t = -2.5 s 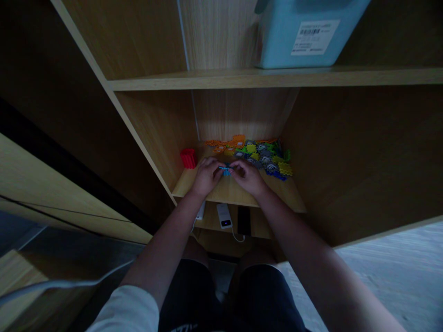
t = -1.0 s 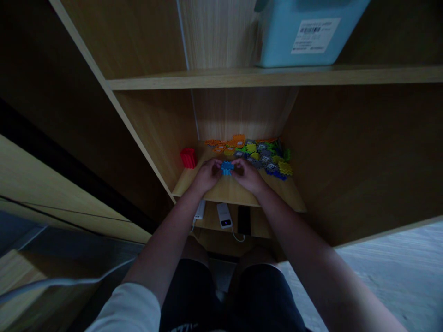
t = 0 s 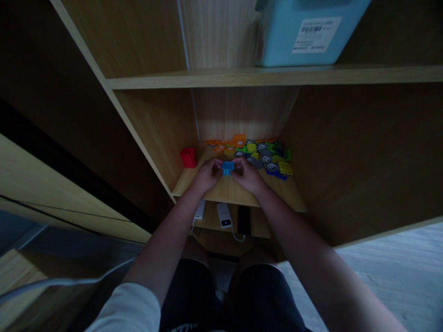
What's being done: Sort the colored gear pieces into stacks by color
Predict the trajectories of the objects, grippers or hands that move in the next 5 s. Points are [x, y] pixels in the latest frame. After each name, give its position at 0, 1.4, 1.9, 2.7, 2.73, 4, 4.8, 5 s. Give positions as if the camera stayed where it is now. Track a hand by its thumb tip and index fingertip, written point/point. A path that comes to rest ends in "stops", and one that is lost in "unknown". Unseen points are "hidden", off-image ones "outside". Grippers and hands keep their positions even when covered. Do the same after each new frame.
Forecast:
stack of light blue gear pieces: [227, 170] [227, 169] [227, 168] [227, 168] [227, 168] [227, 169] [221, 172] [211, 174]
left hand: [221, 170]/[223, 165] [221, 175]/[223, 163] [220, 175]/[223, 162] [220, 174]/[222, 164] [220, 174]/[221, 164] [220, 174]/[222, 164] [221, 208]/[223, 208] [221, 264]/[225, 265]
right hand: [231, 172]/[232, 163] [231, 175]/[231, 162] [230, 176]/[231, 162] [233, 175]/[231, 162] [233, 176]/[231, 162] [231, 175]/[230, 162] [225, 180]/[224, 166] [215, 181]/[216, 166]

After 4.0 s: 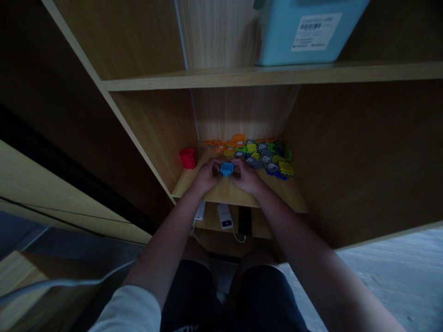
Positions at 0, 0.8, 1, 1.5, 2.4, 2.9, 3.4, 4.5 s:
stack of light blue gear pieces: [227, 170] [221, 173] [211, 174] [187, 174] [186, 172] stops
left hand: [219, 175]/[222, 164] [221, 210]/[223, 210] [222, 266]/[226, 267] [220, 279]/[219, 280] [219, 291]/[217, 288] [219, 293]/[217, 289] unknown
right hand: [231, 175]/[230, 162] [225, 181]/[224, 167] [215, 182]/[216, 167] [191, 181]/[193, 167] [191, 179]/[193, 166] [191, 178]/[193, 166] [192, 178]/[195, 166] [241, 169]/[243, 165]

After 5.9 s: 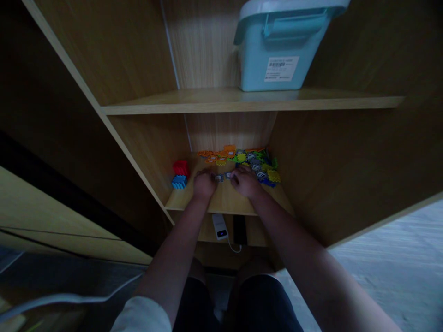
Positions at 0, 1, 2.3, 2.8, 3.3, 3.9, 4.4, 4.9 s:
gray gear piece: hidden hidden hidden [241, 168] [225, 173] stops
right hand: [232, 179]/[231, 178] [227, 180]/[227, 180] [254, 172]/[256, 166] [238, 170]/[239, 164] [227, 179]/[227, 173] [229, 177]/[228, 177] stops

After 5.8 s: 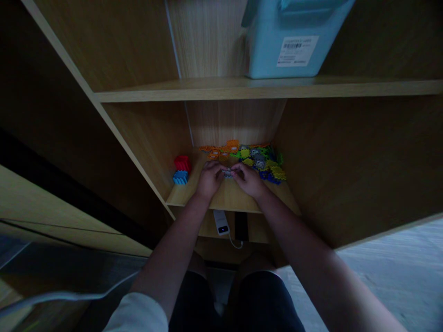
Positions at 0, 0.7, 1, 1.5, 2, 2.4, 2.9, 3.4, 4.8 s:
right hand: [231, 173]/[231, 171] [232, 173]/[233, 172] [231, 175]/[233, 173] [232, 176]/[232, 173] [232, 176]/[232, 173] [246, 166]/[250, 165] [246, 167]/[248, 165] [234, 174]/[224, 171] [232, 175]/[233, 170]

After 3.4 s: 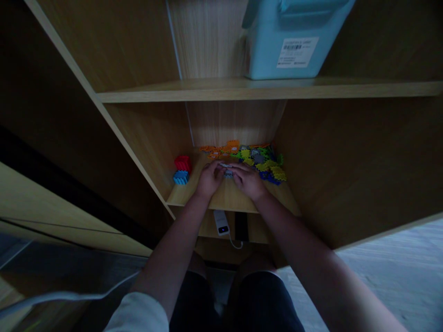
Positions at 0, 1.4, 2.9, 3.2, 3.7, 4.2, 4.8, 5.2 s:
right hand: [234, 174]/[225, 171] [233, 175]/[233, 171] [243, 161]/[248, 158] [243, 161]/[247, 159] [242, 162]/[249, 155] [243, 161]/[247, 155] [231, 167]/[228, 159] [229, 170]/[227, 167]

